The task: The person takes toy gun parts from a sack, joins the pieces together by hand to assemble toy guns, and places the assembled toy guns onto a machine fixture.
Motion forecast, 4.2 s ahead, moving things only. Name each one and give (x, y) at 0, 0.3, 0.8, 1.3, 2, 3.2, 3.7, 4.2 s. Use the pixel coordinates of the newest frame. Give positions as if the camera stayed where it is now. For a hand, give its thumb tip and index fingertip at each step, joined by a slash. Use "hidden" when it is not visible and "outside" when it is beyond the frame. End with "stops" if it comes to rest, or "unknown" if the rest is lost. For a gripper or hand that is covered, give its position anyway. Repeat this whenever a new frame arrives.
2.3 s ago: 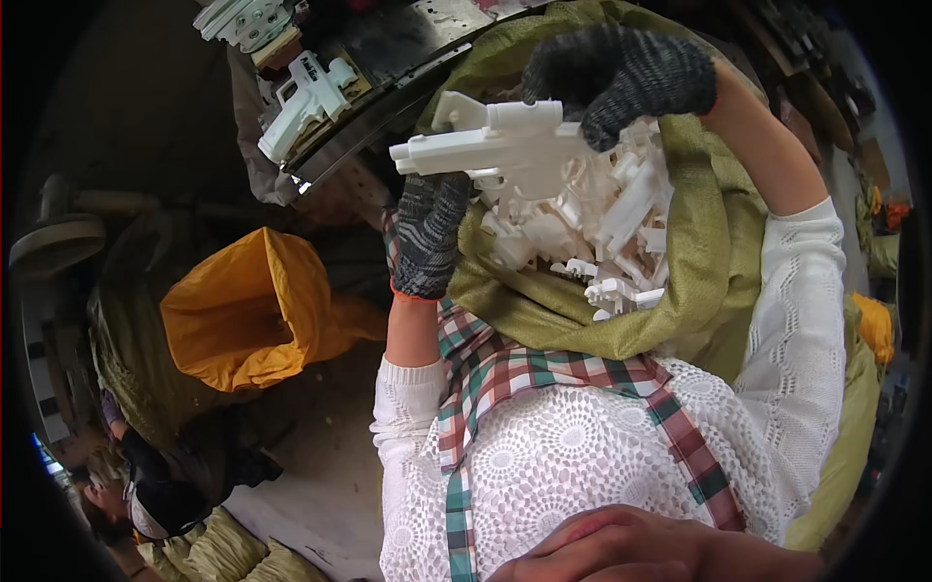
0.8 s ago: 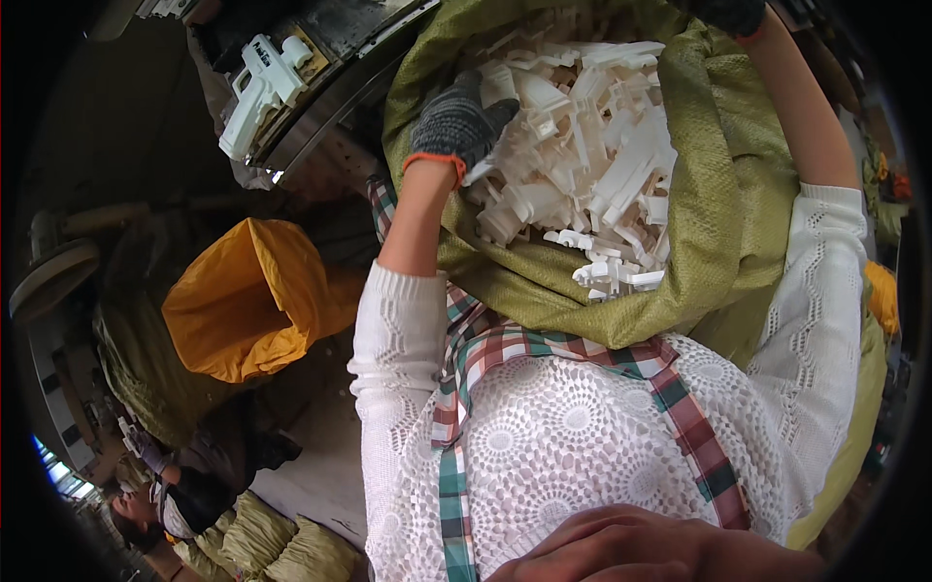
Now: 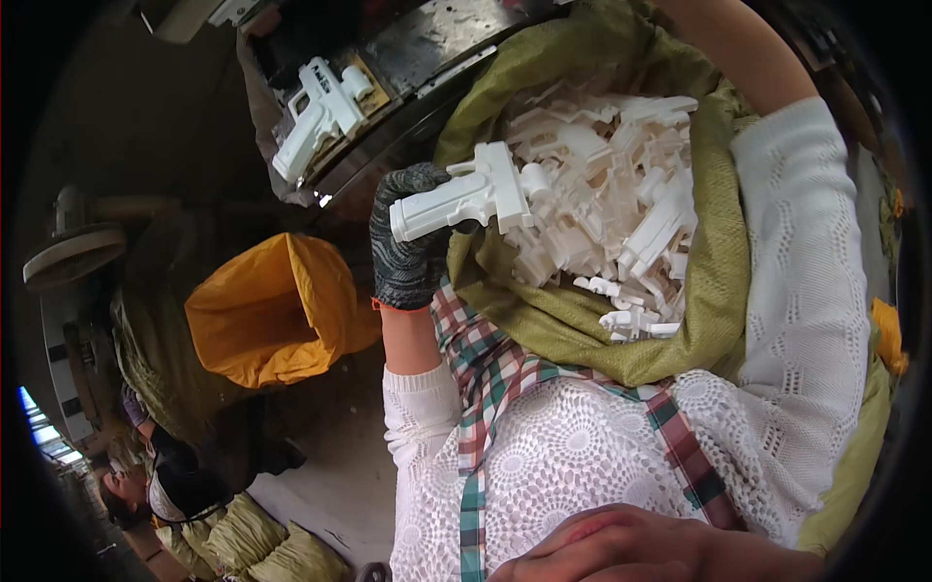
white plastic toy gun: (484, 192) (476, 192) (524, 88) hidden hidden hidden hidden hidden
white plastic toy gun: hidden hidden hidden hidden (583, 128) (277, 443) (304, 465) (311, 508)
left hand: (447, 215)/(431, 184) (447, 236)/(429, 220) (425, 223)/(400, 197) (418, 229)/(410, 210) (531, 198)/(498, 148) (285, 454)/(280, 444) (318, 476)/(312, 472) (309, 505)/(307, 508)
right hand: outside (582, 129)/(548, 85) (586, 97)/(561, 51) (571, 41)/(554, 18) (589, 97)/(564, 69) (618, 64)/(592, 52) (604, 50)/(581, 36) (574, 60)/(556, 47)

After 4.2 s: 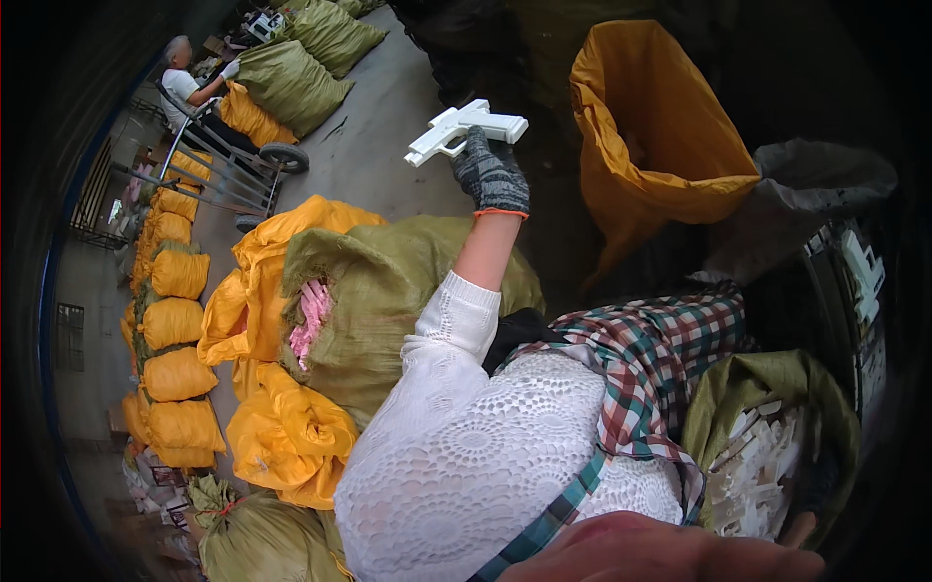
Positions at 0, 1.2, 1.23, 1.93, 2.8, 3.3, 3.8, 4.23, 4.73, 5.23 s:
white plastic toy gun: (466, 128) (438, 116) (442, 112) (465, 101) (462, 98) (488, 94) (483, 102) (517, 108) (510, 113) (492, 104)
white plastic toy gun: hidden (801, 481) (801, 484) (761, 484) (800, 452) (865, 433) hidden hidden hidden hidden
left hand: (476, 128)/(461, 121) (466, 126)/(465, 117) (470, 125)/(469, 116) (482, 116)/(481, 107) (485, 118)/(487, 109) (494, 119)/(495, 109) (492, 117)/(492, 107) (524, 116)/(524, 105) (508, 123)/(512, 106) (522, 131)/(513, 112)
right hand: (816, 455)/(825, 441) (808, 495)/(828, 463) (809, 494)/(828, 465) (795, 491)/(813, 466) (798, 475)/(815, 450) unknown

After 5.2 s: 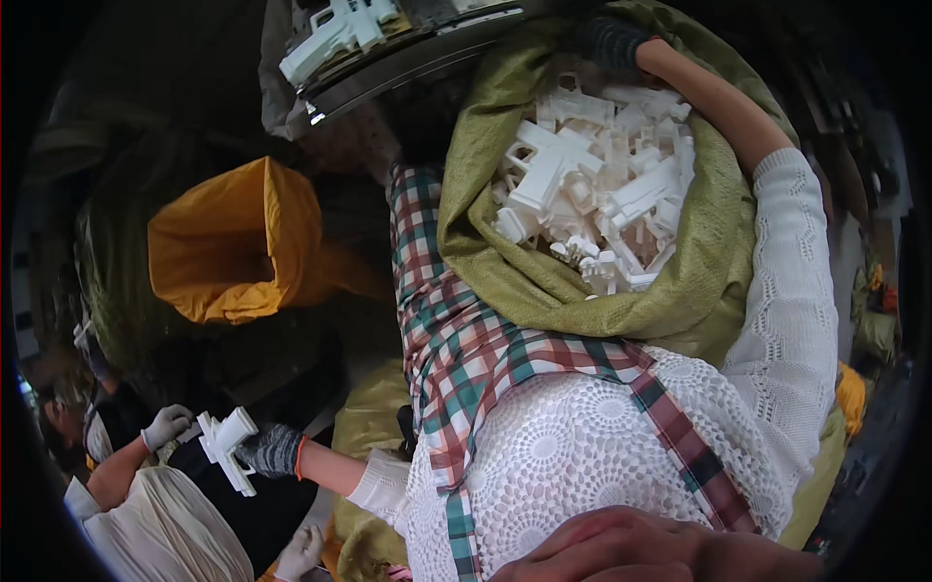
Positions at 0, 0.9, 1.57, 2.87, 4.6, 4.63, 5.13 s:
white plastic toy gun: (226, 442) (223, 406) (227, 409) (226, 365) (119, 374) stops
white plastic toy gun: (571, 108) (571, 108) (559, 101) outside hidden hidden hidden
left hand: (244, 417)/(230, 420) (302, 484)/(310, 478) (190, 373)/(183, 358) (233, 380)/(228, 368) (361, 207)/(323, 180) (389, 187)/(358, 153) (487, 140)/(474, 101)
right hand: (572, 51)/(571, 48) (600, 51)/(594, 48) (610, 55)/(591, 45) outside (604, 78)/(576, 53) (597, 79)/(570, 58) (574, 63)/(547, 43)

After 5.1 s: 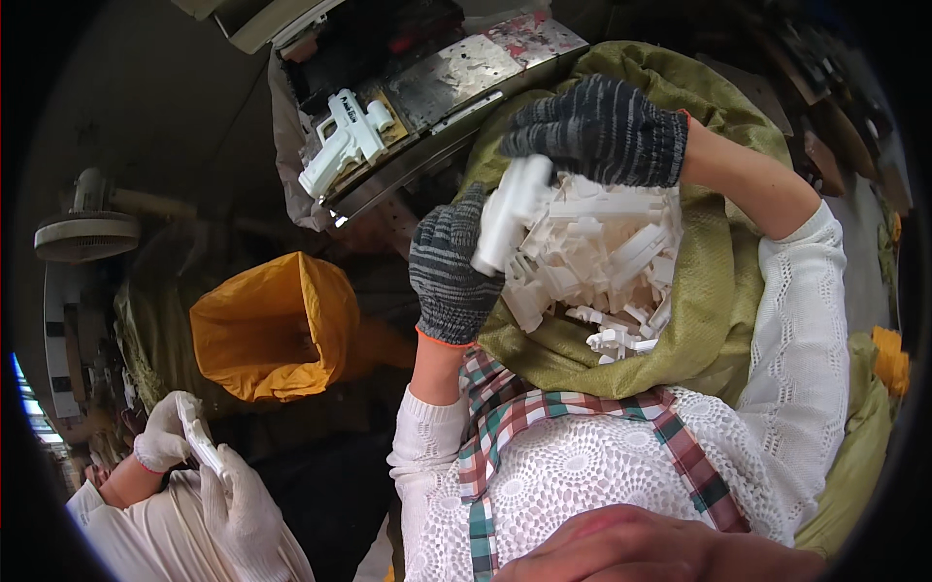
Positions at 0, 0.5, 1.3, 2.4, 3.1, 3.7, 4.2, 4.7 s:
white plastic toy gun: hidden hidden (592, 130) (443, 231) (435, 232) (523, 196) (583, 131) hidden
white plastic toy gun: hidden hidden hidden hidden (597, 170) (540, 186) (600, 117) hidden
left hand: (490, 227)/(473, 196) (491, 278)/(475, 240) (504, 276)/(459, 226) (404, 278)/(417, 250) (401, 280)/(414, 253) (484, 234)/(481, 214) (516, 232)/(482, 188) (546, 286)/(524, 228)
right hand: (546, 147)/(520, 134) outside (605, 112)/(584, 93) (583, 121)/(575, 110) (586, 96)/(571, 93) (547, 116)/(513, 105) (601, 67)/(584, 49) outside

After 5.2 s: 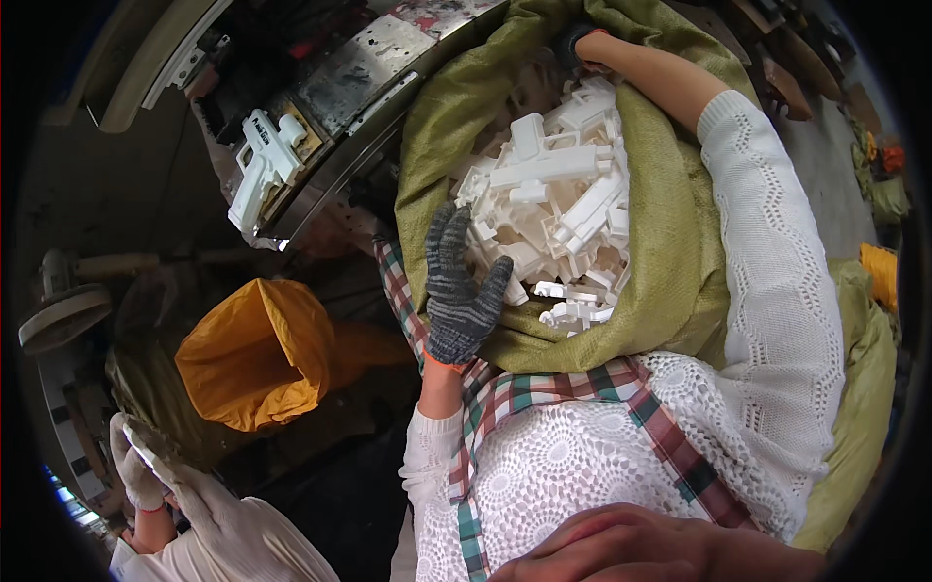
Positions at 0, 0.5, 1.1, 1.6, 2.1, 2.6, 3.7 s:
white plastic toy gun: hidden (573, 64) (466, 151) (468, 193) (197, 255) hidden hidden
left hand: (512, 259)/(477, 209) (497, 237)/(444, 186) (449, 201)/(410, 173) (450, 251)/(447, 239) (228, 264)/(212, 265) (319, 266)/(312, 256) (482, 253)/(414, 197)
right hand: (591, 59)/(579, 43) (577, 100)/(544, 71) (580, 62)/(556, 62) (547, 162)/(473, 136) (610, 151)/(573, 121) (594, 69)/(574, 47) (609, 87)/(577, 61)

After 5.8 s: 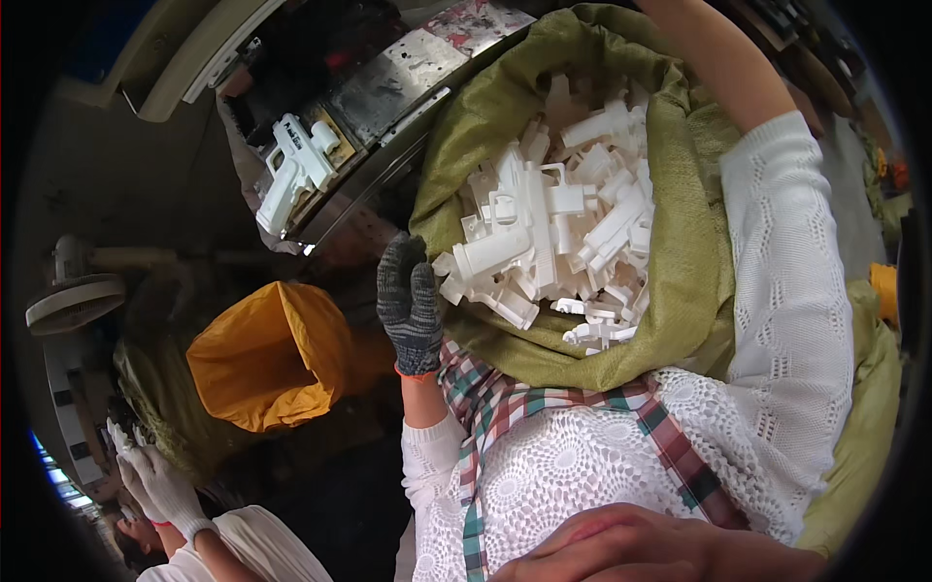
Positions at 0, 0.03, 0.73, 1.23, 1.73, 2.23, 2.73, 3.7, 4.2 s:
white plastic toy gun: hidden hidden (615, 67) (422, 237) (463, 222) (506, 171) (475, 191) (529, 220) (547, 194)
white plastic toy gun: hidden hidden hidden hidden (614, 85) (515, 152) (484, 179) (534, 204) (551, 178)
left hand: (437, 260)/(415, 231) (435, 261)/(412, 231) (463, 235)/(436, 199) (389, 245)/(397, 206) (442, 224)/(437, 206) (455, 165)/(487, 119) (453, 254)/(420, 172) (447, 280)/(424, 247) (341, 233)/(298, 222)
right hand: outside (552, 20)/(546, 26) (638, 46)/(617, 18) (561, 146)/(532, 132) (595, 94)/(575, 79) (535, 201)/(481, 168) (549, 198)/(515, 155) (599, 219)/(559, 168) (630, 185)/(587, 138)

